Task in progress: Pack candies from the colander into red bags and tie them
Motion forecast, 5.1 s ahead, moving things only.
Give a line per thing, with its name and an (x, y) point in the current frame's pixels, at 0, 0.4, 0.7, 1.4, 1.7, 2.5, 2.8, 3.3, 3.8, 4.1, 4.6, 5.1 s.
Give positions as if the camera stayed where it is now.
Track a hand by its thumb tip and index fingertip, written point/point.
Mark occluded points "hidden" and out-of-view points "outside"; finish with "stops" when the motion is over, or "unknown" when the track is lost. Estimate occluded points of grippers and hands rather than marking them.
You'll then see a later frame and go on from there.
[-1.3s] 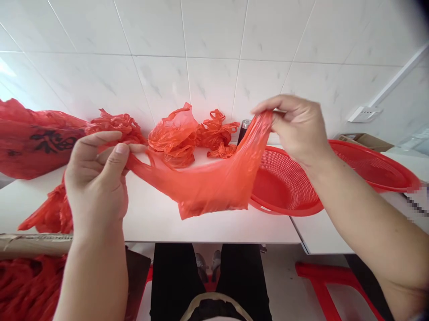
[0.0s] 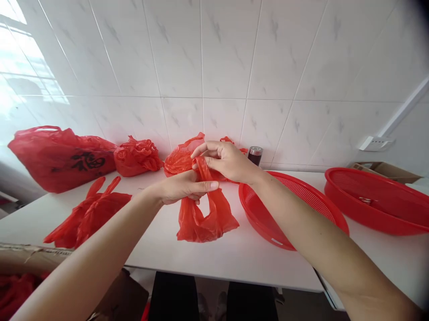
red plastic bag: (205, 218) (204, 218) (205, 206) (202, 223) (206, 225) (208, 233) (206, 233) (198, 229) (205, 234) (204, 223) (184, 234) (149, 225)
left hand: (218, 184)/(208, 191) (209, 170)/(213, 184) (211, 191)/(213, 192) (187, 196)/(185, 207) (180, 200)/(179, 211) (204, 201)/(200, 206) (207, 201)/(203, 203) (194, 198)/(190, 202) (206, 220)/(207, 216) (203, 215)/(199, 220) (186, 210)/(181, 217) unknown
right hand: (201, 160)/(193, 160) (216, 178)/(221, 179) (217, 172)/(211, 169) (228, 204)/(236, 217) (233, 216)/(233, 224) (224, 227)/(228, 226) (223, 233)/(220, 230) (214, 244)/(222, 257) (217, 209)/(214, 220) (222, 206)/(216, 215) (214, 218)/(215, 222) (208, 225)/(209, 228)

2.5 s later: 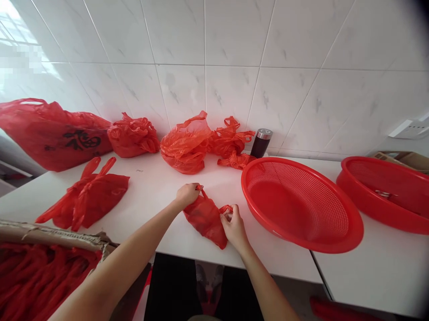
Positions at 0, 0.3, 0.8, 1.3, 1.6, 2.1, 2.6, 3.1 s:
red plastic bag: (206, 219) (204, 219) (195, 215) (200, 222) (200, 211) (179, 221) (143, 210) (109, 200)
left hand: (203, 186)/(199, 191) (206, 187)/(202, 189) (192, 182)/(189, 186) (203, 208)/(204, 204) (201, 202)/(196, 206) (181, 197)/(176, 203) unknown
right hand: (222, 214)/(227, 213) (221, 220)/(218, 217) (211, 232)/(218, 246) (214, 198)/(212, 209) (220, 196)/(213, 204) (212, 206)/(213, 209) (205, 212)/(207, 214) (204, 216)/(205, 218)

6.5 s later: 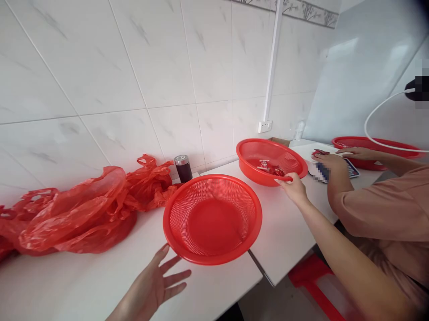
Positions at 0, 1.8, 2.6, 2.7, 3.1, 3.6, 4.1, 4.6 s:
red plastic bag: hidden (127, 235) (105, 316) (105, 315) (104, 312) (103, 309) (101, 305) outside
red plastic colander: (271, 162) (231, 211) stops
bunch of crumpled red bags: (150, 185) (150, 185) (159, 198) (156, 194) (151, 186) (152, 193) stops
left hand: (165, 247)/(171, 240) (126, 244)/(127, 247) outside unknown
right hand: (276, 178)/(284, 177) (189, 289)/(191, 273) (167, 221)/(175, 208) (163, 218)/(168, 206) (158, 206)/(157, 196) (143, 237)/(147, 228) (147, 255)/(152, 255) (109, 290)/(116, 294)

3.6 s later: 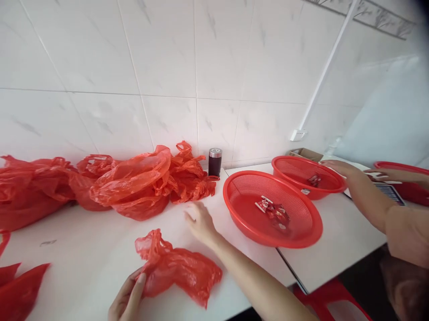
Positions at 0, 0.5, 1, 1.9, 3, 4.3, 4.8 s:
red plastic bag: (168, 262) (171, 256) (202, 272) (193, 247) (178, 284) (212, 274) (198, 255)
handful of red wrapped candies: (267, 207) (267, 207) (267, 207) (267, 207) (267, 207) (199, 250) (197, 250)
red wrapped candies: hidden hidden hidden hidden hidden (280, 222) (272, 218)
right hand: (185, 214)/(187, 208) (212, 229)/(211, 231) (196, 250)/(194, 255) (205, 250)/(197, 248) unknown

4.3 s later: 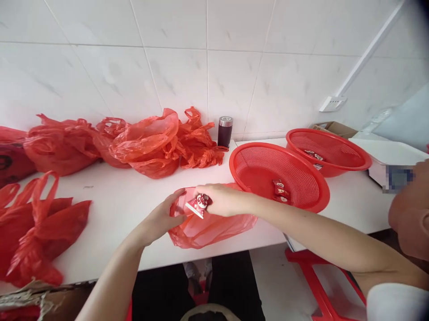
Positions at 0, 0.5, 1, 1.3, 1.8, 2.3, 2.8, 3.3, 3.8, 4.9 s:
red plastic bag: (211, 223) (200, 208) (200, 208) (200, 208) (201, 208) (201, 208) (197, 210) (196, 212) (199, 211) (171, 210)
red wrapped candies: (280, 187) (273, 186) (270, 185) (268, 185) (189, 211) (176, 216) (176, 216) (176, 216) (176, 216) hidden
red wrapped candies: hidden hidden (280, 200) (280, 200) (280, 200) (280, 200) (280, 200) (273, 196) (232, 171) hidden
left hand: (186, 214)/(184, 189) (172, 214)/(168, 193) (173, 222)/(157, 200) (174, 225)/(154, 201) (174, 213)/(172, 212) (163, 218)/(165, 198) (165, 218)/(164, 203) (163, 216)/(160, 202) (166, 214)/(160, 193) (81, 169)/(85, 168)
right hand: (210, 207)/(201, 203) (213, 187)/(206, 179) (265, 200)/(262, 180) (276, 192)/(267, 185) (200, 205)/(189, 200) (248, 178)/(241, 168) (263, 194)/(256, 185) (274, 208)/(268, 199) (223, 184)/(220, 179) (239, 149)/(232, 156)

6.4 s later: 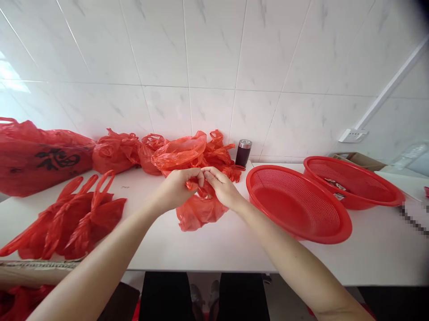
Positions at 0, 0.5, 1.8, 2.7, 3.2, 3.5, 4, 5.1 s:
red plastic bag: (200, 210) (203, 212) (204, 218) (206, 213) (206, 207) (216, 212) (205, 205) (116, 218)
left hand: (195, 187)/(201, 188) (184, 195)/(193, 192) (190, 208)/(195, 200) (186, 202)/(195, 210) (175, 212)/(175, 206) (214, 205)/(216, 201) (207, 189)/(206, 190) (132, 203)/(127, 191)
right hand: (205, 171)/(198, 173) (214, 177)/(223, 186) (216, 198)/(217, 199) (227, 189)/(229, 194) (230, 189)/(233, 195) (231, 190)/(234, 193) (215, 192)/(208, 191) (205, 203)/(206, 205)

